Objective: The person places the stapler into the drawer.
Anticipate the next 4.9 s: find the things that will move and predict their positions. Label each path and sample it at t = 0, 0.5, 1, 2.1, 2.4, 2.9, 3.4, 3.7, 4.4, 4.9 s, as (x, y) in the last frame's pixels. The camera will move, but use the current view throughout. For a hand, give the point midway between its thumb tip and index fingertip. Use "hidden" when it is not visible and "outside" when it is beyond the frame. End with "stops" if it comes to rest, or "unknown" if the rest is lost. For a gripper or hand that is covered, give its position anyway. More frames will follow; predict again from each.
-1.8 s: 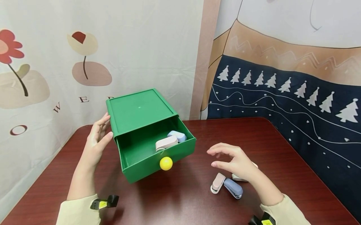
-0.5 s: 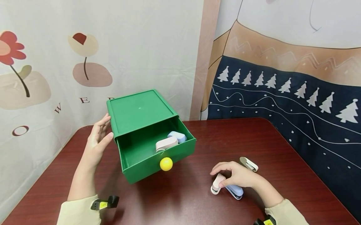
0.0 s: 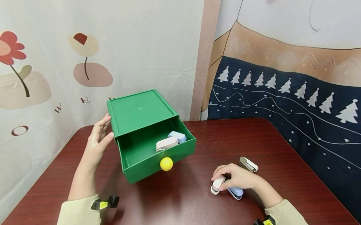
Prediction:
pink stapler: (217, 184) (217, 184) (217, 179) (213, 162) (209, 157) (194, 147) (172, 137) (160, 136) (147, 143) (140, 161)
right hand: (211, 186) (211, 184) (210, 177) (206, 161) (202, 155) (187, 144) (164, 135) (149, 135) (135, 143) (138, 142)

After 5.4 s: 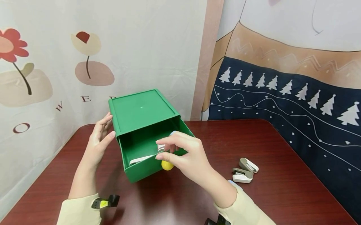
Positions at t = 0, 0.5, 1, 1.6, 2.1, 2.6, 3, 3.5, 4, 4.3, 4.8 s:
green drawer with yellow knob: (156, 160) (156, 160) (159, 158) (156, 151) (152, 143) (150, 137) stops
right hand: (152, 152) (161, 161) (163, 167) (157, 157) (152, 145) (149, 138) (149, 137) (155, 146) (153, 152) (152, 153) (154, 160)

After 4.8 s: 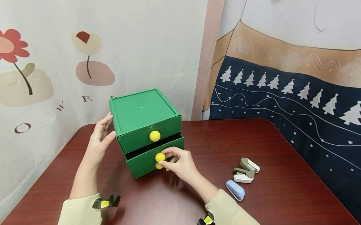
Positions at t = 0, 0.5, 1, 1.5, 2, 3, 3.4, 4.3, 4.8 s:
green drawer with yellow knob: (155, 157) (158, 164) (161, 169) (164, 174) stops
right hand: (155, 160) (159, 169) (163, 178) (167, 183) (169, 185) (201, 181) (213, 181) (227, 189) (227, 191)

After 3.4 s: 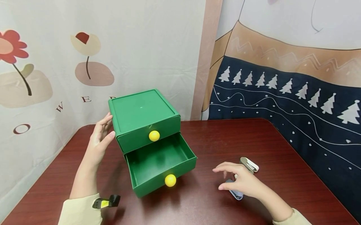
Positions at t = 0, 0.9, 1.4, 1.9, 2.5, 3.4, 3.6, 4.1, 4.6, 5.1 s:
blue stapler: (234, 191) (234, 189) (234, 189) (233, 187) (227, 176) (210, 158) (205, 156) (193, 149) (183, 146) (181, 151)
right hand: (212, 180) (226, 188) (226, 190) (225, 187) (218, 177) (200, 159) (195, 156) (183, 149) (173, 146) (172, 149)

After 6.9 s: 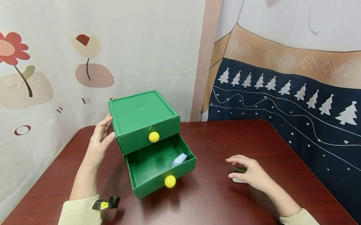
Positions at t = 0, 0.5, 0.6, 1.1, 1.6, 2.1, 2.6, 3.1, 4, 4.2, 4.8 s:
olive and white stapler: (239, 177) (241, 176) (241, 176) (241, 177) (240, 175) (234, 171) (223, 163) (208, 157) (180, 145) (176, 146) (174, 152)
right hand: (223, 169) (229, 173) (230, 174) (230, 174) (230, 173) (224, 169) (213, 162) (199, 155) (171, 144) (167, 145) (165, 147)

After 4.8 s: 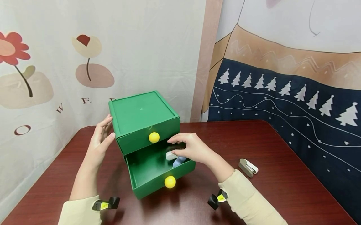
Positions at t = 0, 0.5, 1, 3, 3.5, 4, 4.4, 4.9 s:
olive and white stapler: (248, 167) (248, 167) (248, 167) (248, 167) (249, 167) (247, 164) (241, 161) (228, 158)
right hand: (165, 148) (180, 146) (196, 149) (242, 166) (242, 166) (240, 164) (234, 161) (221, 159)

